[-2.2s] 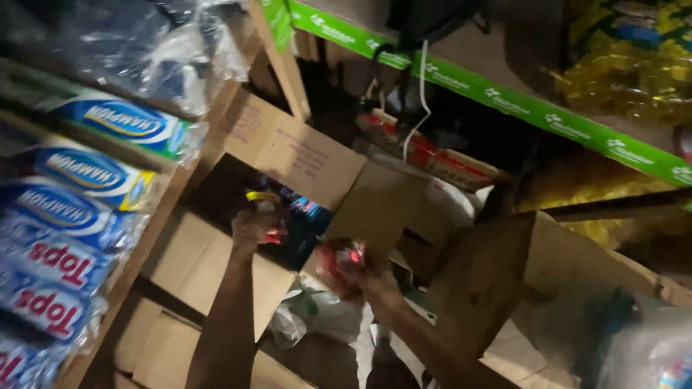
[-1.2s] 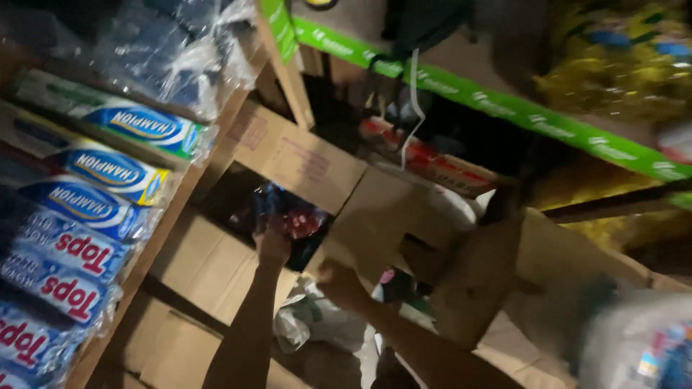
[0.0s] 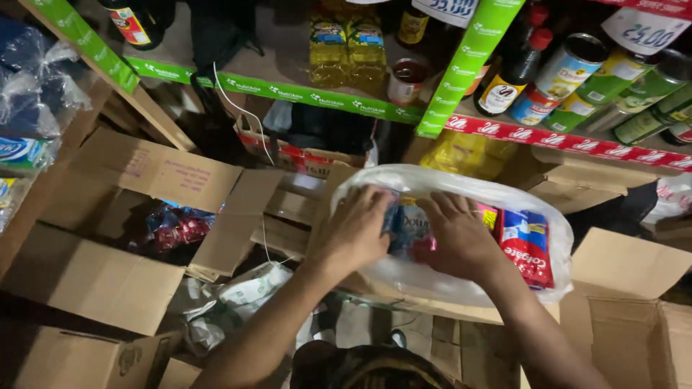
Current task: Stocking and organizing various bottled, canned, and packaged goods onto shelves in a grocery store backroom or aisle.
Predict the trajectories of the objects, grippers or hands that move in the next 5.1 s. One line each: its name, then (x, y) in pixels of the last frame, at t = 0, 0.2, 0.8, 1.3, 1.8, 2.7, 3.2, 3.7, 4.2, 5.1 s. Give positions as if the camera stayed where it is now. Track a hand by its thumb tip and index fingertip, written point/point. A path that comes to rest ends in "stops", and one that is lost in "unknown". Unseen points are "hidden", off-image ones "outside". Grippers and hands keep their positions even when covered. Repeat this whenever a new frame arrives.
small blue Downy sachet bundle: (389, 219) (389, 219) (392, 215) (387, 213) (366, 176) (380, 211) (374, 203) (355, 195) (189, 205) (168, 234)
thick blue Downy sachet bundle with yellow strip: (412, 227) (412, 227) (421, 234) (431, 244) (443, 196) (424, 206) (429, 200) (424, 203) (426, 198) (432, 213)
left hand: (386, 235)/(389, 197) (388, 239)/(379, 188) (390, 234)/(384, 184) (384, 216)/(383, 187) (369, 173)/(349, 150) (384, 212)/(374, 185) (380, 206)/(369, 178) (349, 192)/(336, 174) (175, 207)/(173, 203) (192, 238)/(189, 237)
right hand: (418, 251)/(420, 199) (417, 263)/(415, 189) (421, 257)/(420, 207) (441, 250)/(441, 218) (464, 186)/(477, 178) (434, 229)/(425, 195) (439, 215)/(445, 170) (436, 218)/(443, 179) (434, 217)/(447, 187) (444, 222)/(466, 201)

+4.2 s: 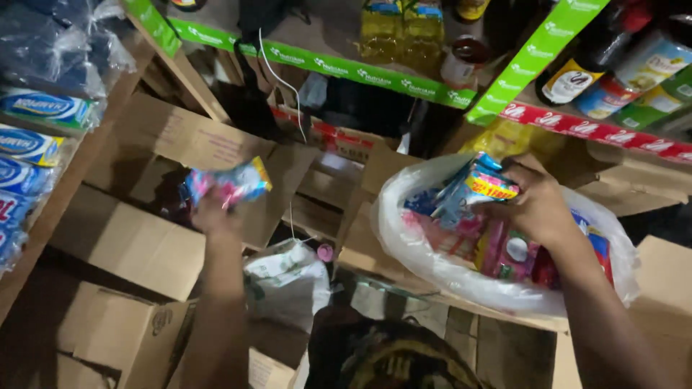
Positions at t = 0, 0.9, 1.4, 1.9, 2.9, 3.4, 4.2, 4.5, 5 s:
small blue Downy sachet bundle: (227, 184) (205, 210) (234, 198) stops
thick blue Downy sachet bundle with yellow strip: (472, 191) (473, 205) (471, 191) (505, 177) (592, 162) (616, 174) (551, 240) (560, 247) (526, 228)
left hand: (212, 184)/(210, 180) (225, 215)/(222, 213) (467, 325)/(482, 311) (498, 283)/(508, 289) (488, 303)/(492, 297) (484, 331)/(482, 318) (541, 292)/(484, 192) (557, 298)/(501, 207) (517, 271)/(466, 217)
right hand: (480, 211)/(496, 181) (486, 216)/(510, 195) (485, 195)/(498, 184) (523, 184)/(531, 162) (614, 174)/(628, 162) (649, 188)/(658, 183) (578, 245)/(579, 221) (585, 279)/(605, 250) (560, 267)/(606, 218)

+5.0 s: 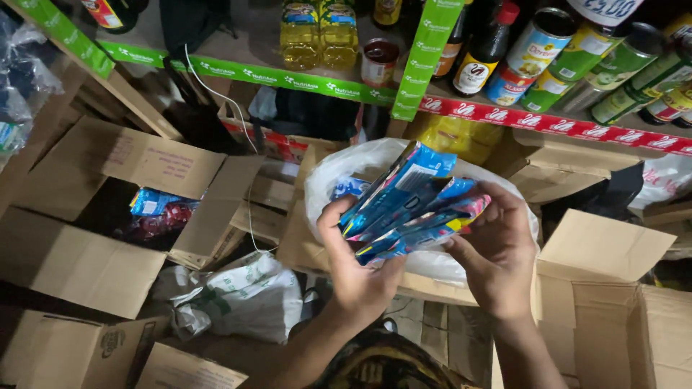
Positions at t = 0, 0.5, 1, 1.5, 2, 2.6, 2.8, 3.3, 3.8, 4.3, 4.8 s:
thick blue Downy sachet bundle with yellow strip: (409, 205) (407, 217) (412, 226) (407, 229) (410, 240) (412, 249) (411, 251) (394, 235) (394, 223) (416, 222) (421, 239)
strip of clear tape: hidden hidden hidden hidden (482, 280) (489, 243) (487, 238) (478, 226) (479, 223) (535, 238) (494, 281)
left hand: (405, 248)/(352, 200) (391, 254)/(356, 202) (397, 264)/(366, 204) (396, 272)/(365, 210) (402, 282)/(377, 222) (397, 282)/(373, 230) (393, 274)/(372, 232) (379, 270)/(362, 213) (376, 255)/(360, 204) (398, 266)/(373, 206) (416, 295)/(385, 219)
right hand: (444, 239)/(476, 188) (489, 244)/(474, 217) (485, 253)/(498, 229) (481, 246)/(480, 233) (488, 239)/(500, 233) (484, 213)/(488, 213) (482, 219)/(482, 218) (497, 212)/(498, 208) (497, 213)/(501, 208) (528, 223)/(520, 211) (455, 264)/(451, 268)

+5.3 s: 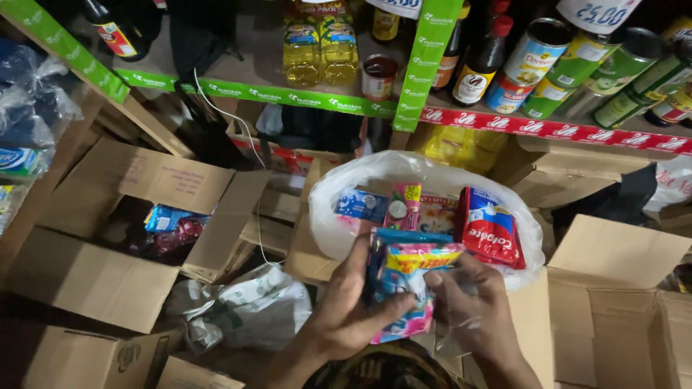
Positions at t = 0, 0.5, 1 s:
thick blue Downy sachet bundle with yellow strip: (409, 284) (401, 294) (386, 305)
strip of clear tape: (460, 324) (436, 344) hidden
left hand: (410, 301)/(393, 234) (402, 275)/(398, 241) (385, 267)/(390, 240)
right hand: (432, 276)/(426, 264) (416, 290)/(416, 272) (467, 249)/(453, 244)

